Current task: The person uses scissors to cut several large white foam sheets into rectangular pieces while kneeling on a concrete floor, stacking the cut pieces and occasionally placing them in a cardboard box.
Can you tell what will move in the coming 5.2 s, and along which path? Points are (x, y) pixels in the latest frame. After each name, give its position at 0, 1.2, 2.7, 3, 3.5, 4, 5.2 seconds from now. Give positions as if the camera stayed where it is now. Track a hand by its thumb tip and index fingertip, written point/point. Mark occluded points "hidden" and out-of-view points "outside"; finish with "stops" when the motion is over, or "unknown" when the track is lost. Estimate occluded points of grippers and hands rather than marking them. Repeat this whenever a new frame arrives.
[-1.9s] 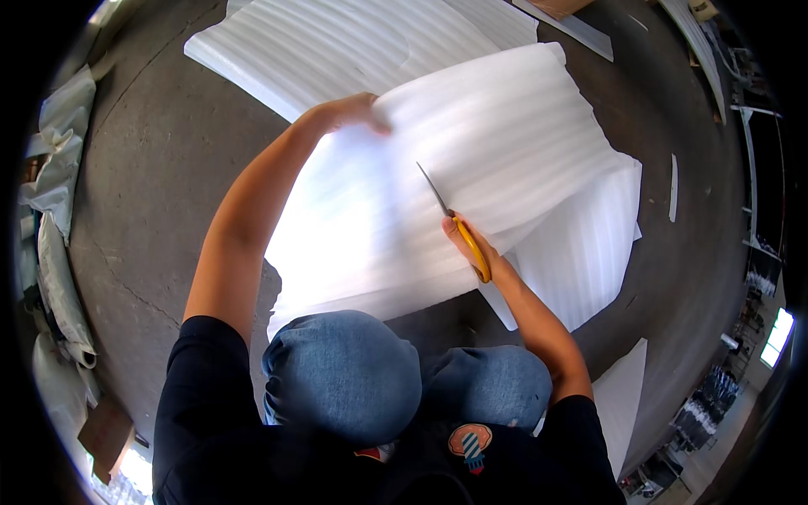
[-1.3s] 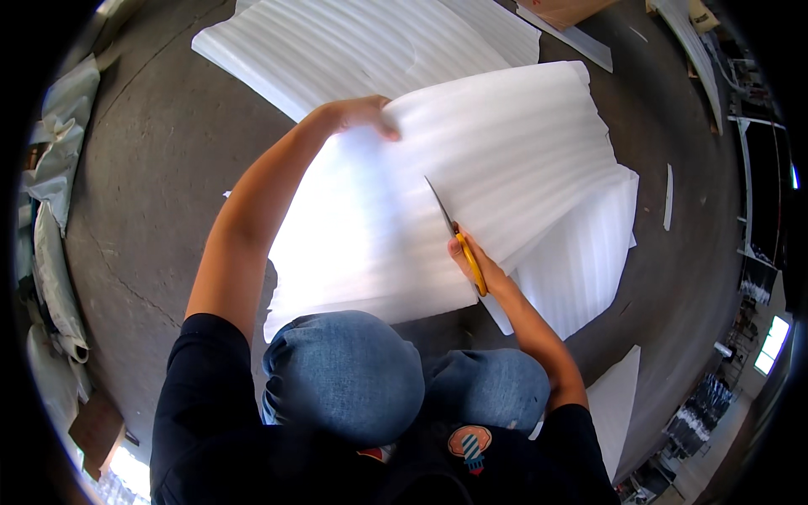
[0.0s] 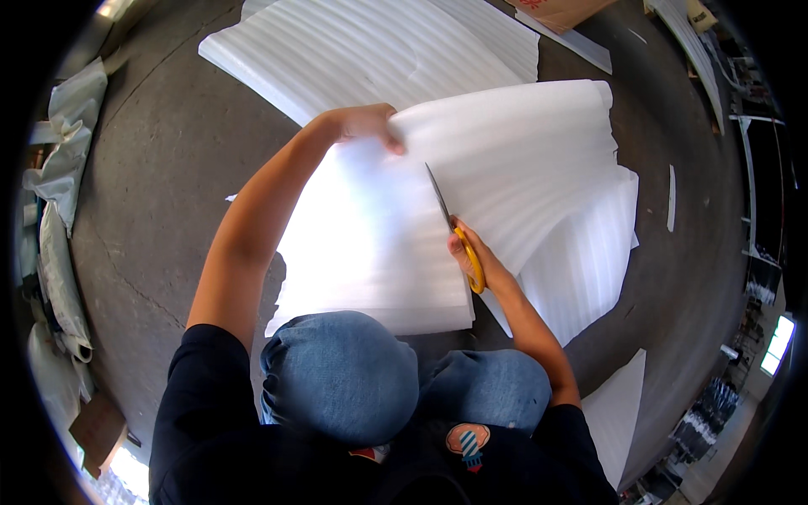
yellow and red handled scissors: (458, 232) (471, 227) (515, 181) (481, 169) (490, 173) (523, 183) (554, 178)
folded white foam sheet: (436, 206) (455, 227) (472, 221) (464, 221) (469, 221) (470, 227) (475, 89)
left hand: (401, 157)/(405, 140) (424, 174)/(413, 164) (416, 209)/(434, 189) (418, 195)/(431, 184) (405, 192)/(426, 179) (399, 202)/(421, 193) (449, 163)/(489, 142)
right hand: (451, 236)/(448, 217) (468, 228)/(465, 232) (509, 205)/(498, 190) (472, 185)/(482, 187) (476, 175)/(485, 178) (510, 181)/(515, 177) (543, 173)/(545, 162)

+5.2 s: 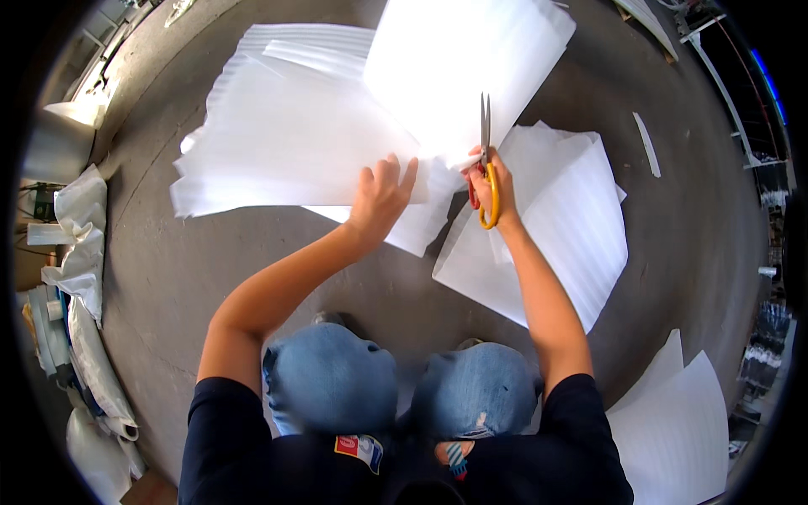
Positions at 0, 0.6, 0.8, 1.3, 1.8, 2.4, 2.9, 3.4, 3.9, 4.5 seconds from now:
yellow and red handled scissors: (486, 168) (478, 264) (462, 250) (446, 226) (446, 225) (538, 246) (538, 280) (538, 283) (630, 333) (447, 221)
folded white foam sheet: (385, 120) (394, 182) (393, 181) (390, 184) (389, 185) (371, 161) (440, 122) (437, 123) (579, 176) (572, 188)
large ribbed white foam sheet: (309, 48) (309, 48) (309, 48) (309, 48) (309, 48) (309, 48) (309, 48) (309, 48) (309, 48) (334, 129)
left hand: (386, 189)/(411, 160) (406, 248)/(414, 218) (407, 248)/(415, 220) (407, 250)/(416, 222) (405, 249)/(414, 222) (299, 202)/(287, 185) (515, 163)/(516, 134) (450, 179)/(461, 145) (609, 254)/(628, 215) (286, 171)/(257, 189)
right hand: (473, 167)/(473, 157) (477, 281)/(464, 267) (459, 261)/(451, 256) (431, 219)/(445, 238) (429, 222)/(449, 234) (529, 238)/(520, 245) (535, 273)/(522, 273) (535, 279)/(522, 275) (630, 323)/(625, 308) (431, 226)/(438, 221)

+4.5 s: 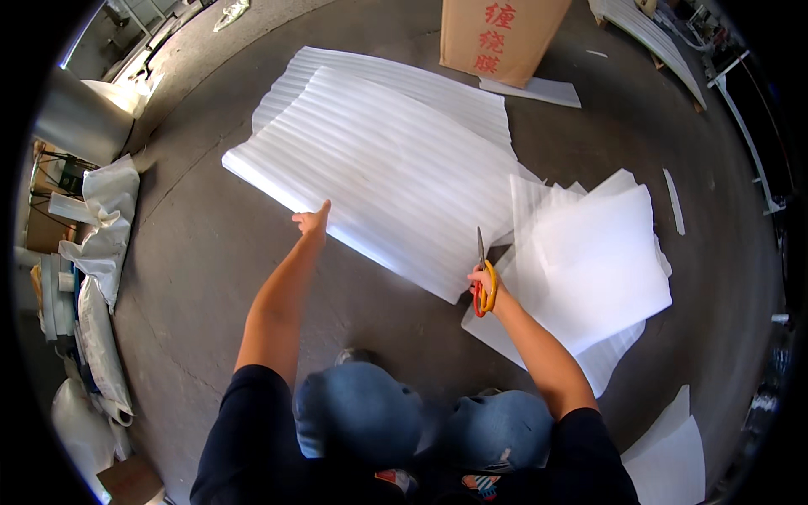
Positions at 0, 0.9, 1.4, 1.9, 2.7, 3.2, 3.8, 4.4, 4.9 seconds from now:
yellow and red handled scissors: (484, 274) (555, 225) (533, 211) (490, 172) (433, 195) (399, 201) (405, 213) (502, 157) (566, 219)
large ribbed white foam sheet: (385, 170) (365, 205) (351, 195) (331, 206) (302, 214) (278, 221) (280, 211) (316, 240) (362, 263)
left hand: (331, 203)/(300, 215) (216, 288)/(200, 290) (237, 262)/(234, 266) (215, 307)/(216, 309) (221, 334)/(225, 331) (238, 346)/(225, 346) (334, 212)/(336, 181) (353, 305)/(366, 268) (377, 350)/(394, 333)
right hand: (468, 277)/(474, 272) (561, 229)/(545, 203) (540, 208)/(525, 182) (497, 174)/(481, 150) (429, 165)/(424, 175) (384, 184)/(393, 185) (388, 200)/(398, 193) (485, 161)/(486, 146) (554, 225)/(555, 219)

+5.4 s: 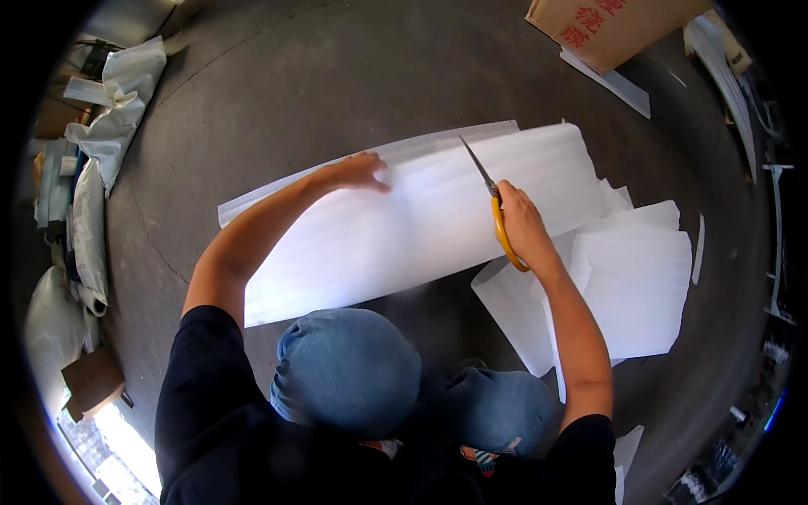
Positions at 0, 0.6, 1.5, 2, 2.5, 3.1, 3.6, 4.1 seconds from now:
yellow and red handled scissors: (497, 205) (462, 221) (489, 258) (467, 271) (458, 261) (454, 256) (455, 259) (460, 266)
large ribbed white foam sheet: (423, 221) (407, 212) (453, 98) (437, 170) stops
left hand: (386, 196)/(384, 172) (384, 167)/(369, 146) (447, 156)/(459, 149) (441, 229)/(449, 225) (440, 235)/(442, 233) (424, 213)/(424, 219) stops
right hand: (502, 207)/(503, 204) (457, 224)/(459, 220) (479, 284)/(473, 248) (455, 288)/(455, 267) (447, 259)/(445, 260) (445, 253)/(444, 261) (440, 271)/(442, 259) (449, 289)/(445, 265)

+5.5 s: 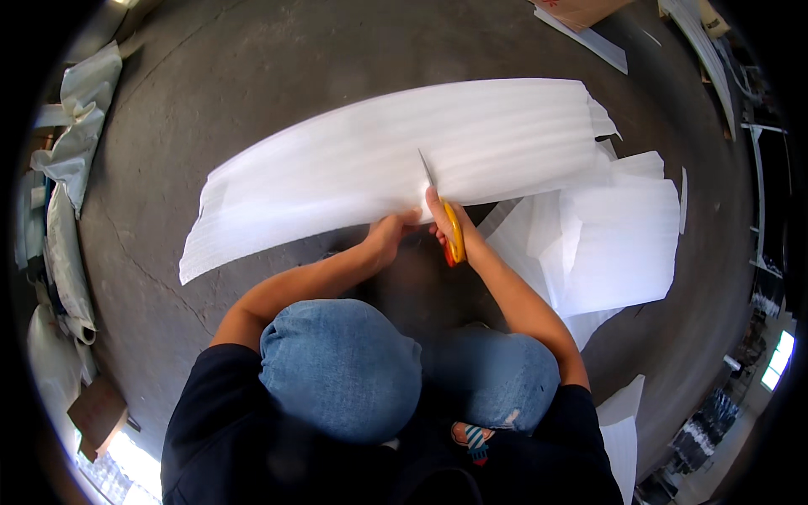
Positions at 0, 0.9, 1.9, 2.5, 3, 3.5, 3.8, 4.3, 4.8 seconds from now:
yellow and red handled scissors: (446, 212) (438, 212) (454, 245) (457, 229) (452, 232) (455, 224) (458, 221) (459, 217) (460, 224)
large ribbed white foam sheet: (398, 158) (396, 184) (420, 207) (427, 195) (422, 202) stops
left hand: (418, 207)/(418, 208) (418, 251)/(423, 260) (390, 155)/(390, 133) (408, 151)/(415, 132) (402, 158)/(403, 147) (409, 159)/(412, 142) (415, 158)/(418, 144) (410, 163)/(416, 150) (407, 163)/(414, 137)
right hand: (433, 188)/(431, 225) (419, 202)/(435, 223) (442, 241)/(449, 227) (447, 226)/(453, 211) (437, 230)/(446, 218) (440, 225)/(443, 223) (445, 221)/(455, 224) (445, 219)/(461, 222) (447, 225)/(454, 207)

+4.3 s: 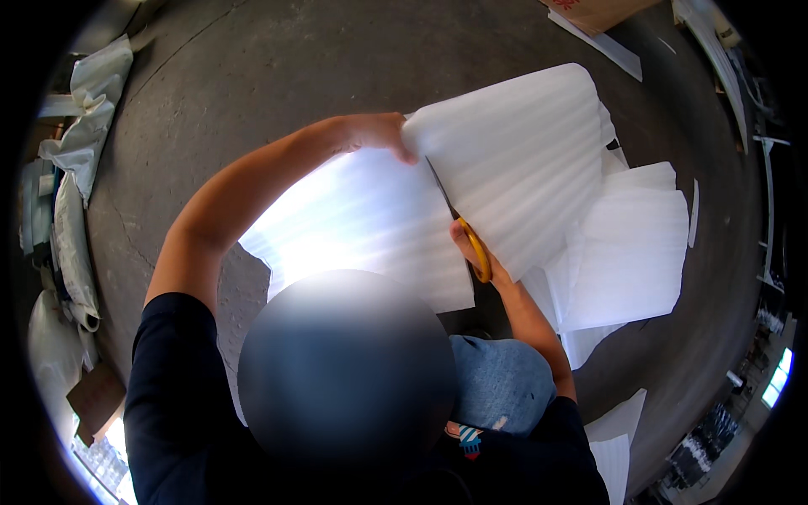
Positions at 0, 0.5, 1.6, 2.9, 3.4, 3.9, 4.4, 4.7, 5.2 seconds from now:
yellow and red handled scissors: (462, 223) (463, 230) (460, 229) (455, 218) (532, 113) (581, 197) (493, 265) (529, 247) (497, 205)
large ribbed white foam sheet: (423, 208) (426, 211) (422, 213) (411, 234) (396, 174) (463, 115) (450, 144) (405, 123) (399, 163)
left hand: (413, 167)/(421, 153) (410, 166)/(419, 139) (411, 172)/(420, 148) (425, 212)/(420, 203) (376, 118)/(387, 98) (306, 59)/(287, 56) (401, 186)/(404, 169) (328, 147)/(331, 130) (325, 140)/(327, 121)
right hand: (448, 225)/(465, 228) (449, 231)/(459, 213) (453, 228)/(462, 215) (437, 212)/(445, 220) (494, 131)/(486, 113) (555, 173)/(557, 156) (492, 241)/(498, 227) (513, 237)/(516, 233) (478, 192)/(497, 197)

